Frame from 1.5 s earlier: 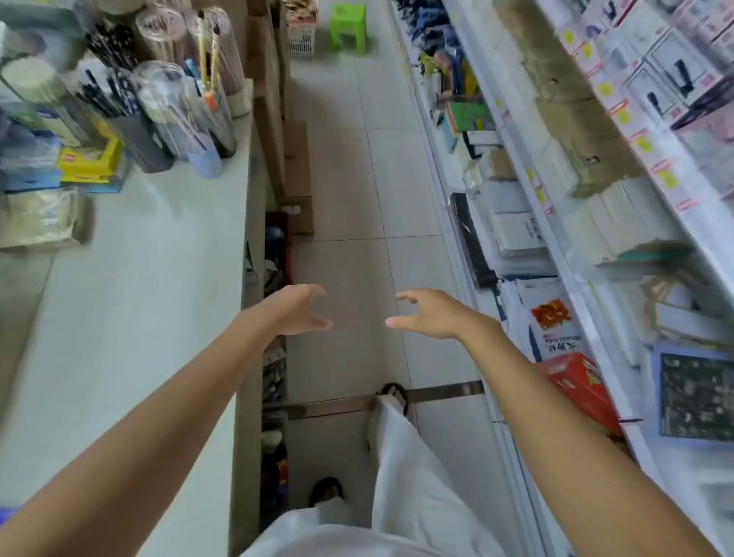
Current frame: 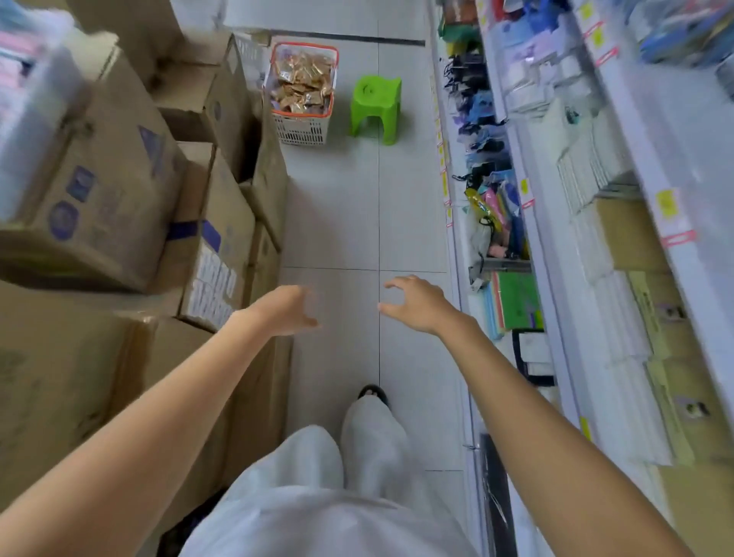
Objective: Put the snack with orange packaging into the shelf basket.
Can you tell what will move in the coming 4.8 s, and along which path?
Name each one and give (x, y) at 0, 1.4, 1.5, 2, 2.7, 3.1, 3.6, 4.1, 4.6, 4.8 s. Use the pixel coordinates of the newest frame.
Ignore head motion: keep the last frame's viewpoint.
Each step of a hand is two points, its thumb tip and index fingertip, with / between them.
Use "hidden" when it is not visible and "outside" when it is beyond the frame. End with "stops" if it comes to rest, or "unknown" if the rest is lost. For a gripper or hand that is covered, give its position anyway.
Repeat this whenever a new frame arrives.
bunch of orange-edged snack packets: hidden hidden hidden hidden hidden hidden (281, 70) (272, 51) (281, 75) (280, 71)
left hand: (320, 323)/(312, 295) outside outside outside outside (287, 14)/(276, 26) (281, 75)/(268, 80) (284, 54)/(271, 63) (274, 70)/(273, 73) (274, 61)/(272, 68)
right hand: (379, 305)/(387, 287) outside outside outside outside (292, 4)/(281, 11) (281, 66)/(270, 68) (277, 49)/(270, 43) (285, 63)/(285, 61) (282, 56)/(280, 53)

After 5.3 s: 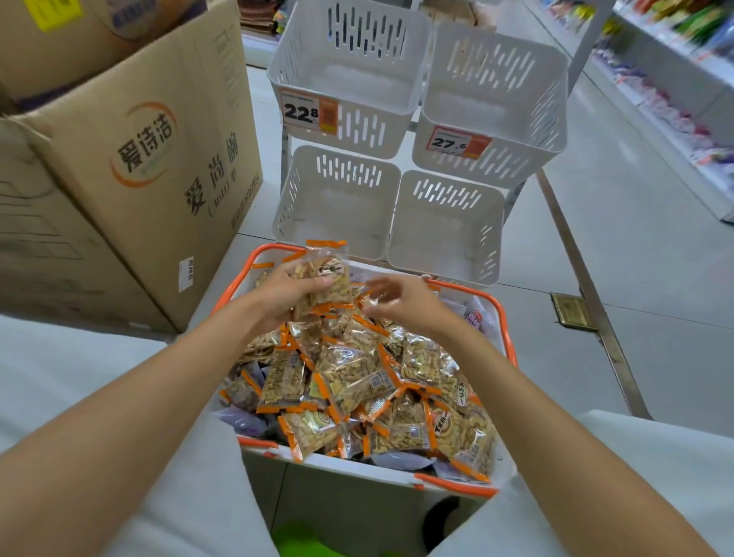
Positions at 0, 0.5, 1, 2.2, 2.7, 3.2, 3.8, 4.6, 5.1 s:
bunch of orange-edged snack packets: (327, 277) (321, 283) (335, 271) (353, 252) (326, 164) (333, 41) (292, 97) hidden hidden
bunch of orange-edged snack packets: hidden hidden hidden hidden hidden hidden hidden (328, 301) (336, 282)
left hand: (335, 286)/(333, 261) (332, 286)/(325, 271) (355, 277)/(352, 274) (359, 271)/(357, 238) (319, 178)/(318, 147) (318, 94)/(264, 47) (312, 102)/(278, 47) (313, 278)/(306, 258) (339, 260)/(339, 264)
right hand: (358, 310)/(362, 279) (391, 274)/(401, 271) (361, 277)/(384, 245) (359, 254)/(378, 210) (325, 167)/(328, 146) (333, 49)/(340, 33) (300, 99)/(298, 97) (335, 322)/(335, 284) (348, 286)/(340, 248)

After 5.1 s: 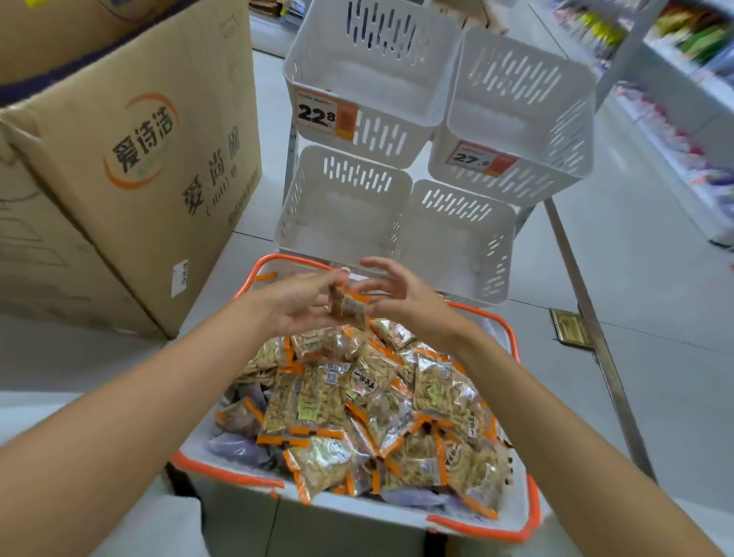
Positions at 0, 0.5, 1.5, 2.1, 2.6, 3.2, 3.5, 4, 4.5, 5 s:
bunch of orange-edged snack packets: (350, 304) (316, 293) (315, 280) (352, 278) (356, 73) (327, 89) (318, 81) (316, 79) (320, 73) (320, 73)
left hand: (355, 282)/(352, 283) (320, 280)/(320, 285) (325, 283)/(313, 269) (371, 296)/(357, 267) (343, 125)/(315, 51) (337, 103)/(311, 44) (335, 100)/(311, 37) (336, 100)/(301, 43) (336, 239)/(320, 215) (365, 344)/(361, 294)
right hand: (366, 312)/(357, 269) (382, 320)/(383, 296) (432, 284)/(419, 297) (360, 268)/(365, 261) (355, 92)/(373, 62) (323, 80)/(314, 75) (324, 90)/(319, 61) (311, 77)/(317, 65) (352, 268)/(349, 258) (374, 311)/(379, 303)

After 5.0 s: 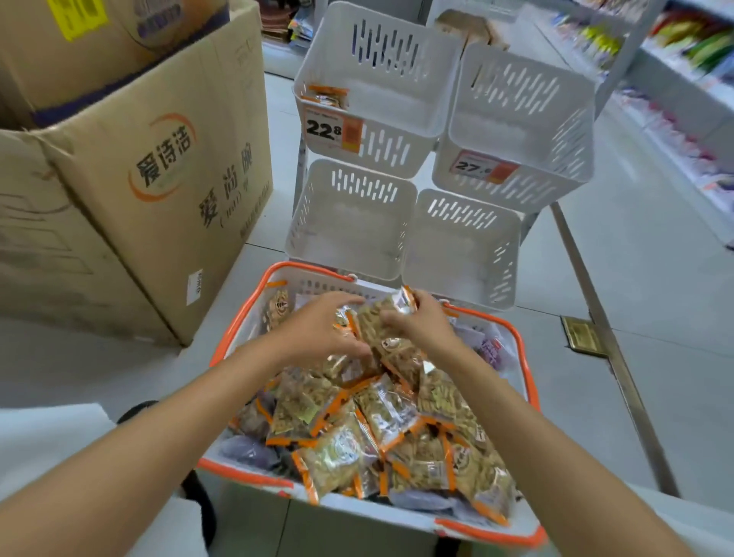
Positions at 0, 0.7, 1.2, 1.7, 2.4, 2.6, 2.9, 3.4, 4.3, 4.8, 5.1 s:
bunch of orange-edged snack packets: (378, 322) (320, 300) (335, 300) (273, 295) (335, 280) (337, 239) (341, 137) (346, 72) (339, 85) stops
left hand: (370, 346)/(367, 299) (326, 320)/(321, 305) (332, 271)/(339, 278) (277, 314)/(263, 289) (339, 300)/(327, 267) (355, 267)/(344, 223) (347, 172)/(360, 140) (343, 107)/(319, 56) (338, 133)/(296, 86) (357, 307)/(345, 284) (372, 333)/(371, 308)
right hand: (379, 315)/(384, 307) (380, 352)/(387, 322) (345, 294)/(345, 285) (325, 366)/(323, 354) (335, 266)/(335, 251) (331, 224)/(326, 212) (335, 139)/(330, 118) (345, 80)/(350, 65) (351, 109)/(358, 89) (398, 371)/(399, 345) (413, 347)/(408, 341)

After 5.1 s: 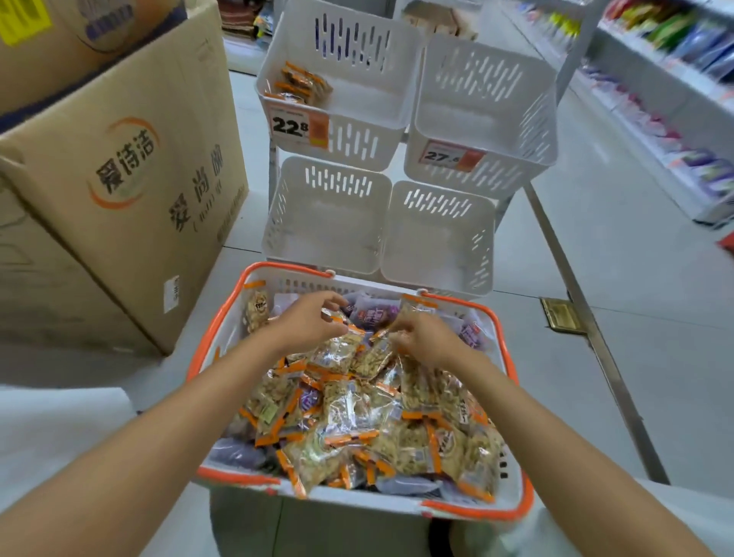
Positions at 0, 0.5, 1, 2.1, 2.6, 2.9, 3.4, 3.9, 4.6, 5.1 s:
bunch of orange-edged snack packets: (376, 354) (347, 333) (278, 314) (307, 310) (276, 312) (268, 298) (309, 235) (320, 47) (301, 59) (294, 54)
left hand: (351, 326)/(349, 302) (341, 322)/(343, 296) (284, 320)/(278, 298) (316, 306)/(313, 297) (277, 305)/(267, 290) (272, 293)/(265, 278) (328, 261)/(303, 233) (332, 102)/(316, 50) (309, 80)/(277, 27) (290, 88)/(278, 34)
right hand: (394, 337)/(389, 332) (351, 304)/(353, 312) (329, 375)/(319, 336) (325, 309)/(324, 281) (341, 357)/(353, 330) (353, 308)/(353, 303) (316, 240)/(323, 216) (323, 70)/(319, 55) (301, 68)/(304, 56) (290, 80)/(304, 52)

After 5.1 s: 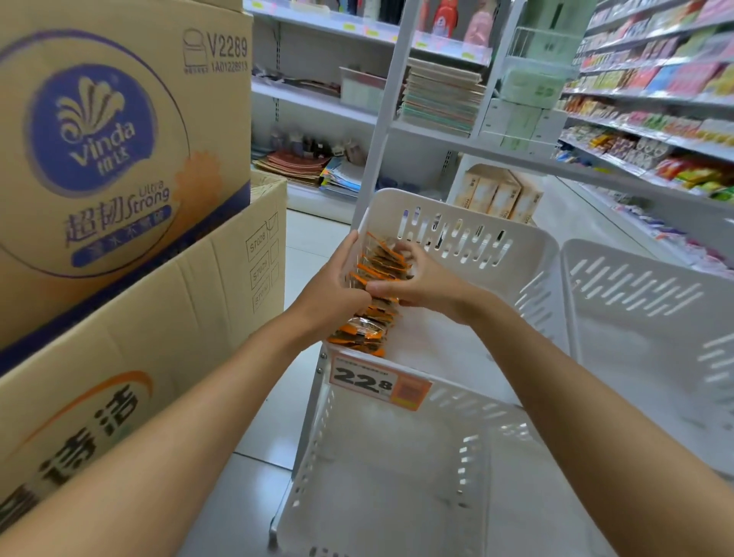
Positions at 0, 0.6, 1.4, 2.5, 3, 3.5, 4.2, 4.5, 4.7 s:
bunch of orange-edged snack packets: (381, 266) (387, 270) (399, 307) stops
left hand: (365, 302)/(359, 232) (375, 306)/(351, 252) outside outside outside outside outside outside outside
right hand: (368, 292)/(386, 245) (383, 292)/(405, 243) outside outside outside outside outside outside outside

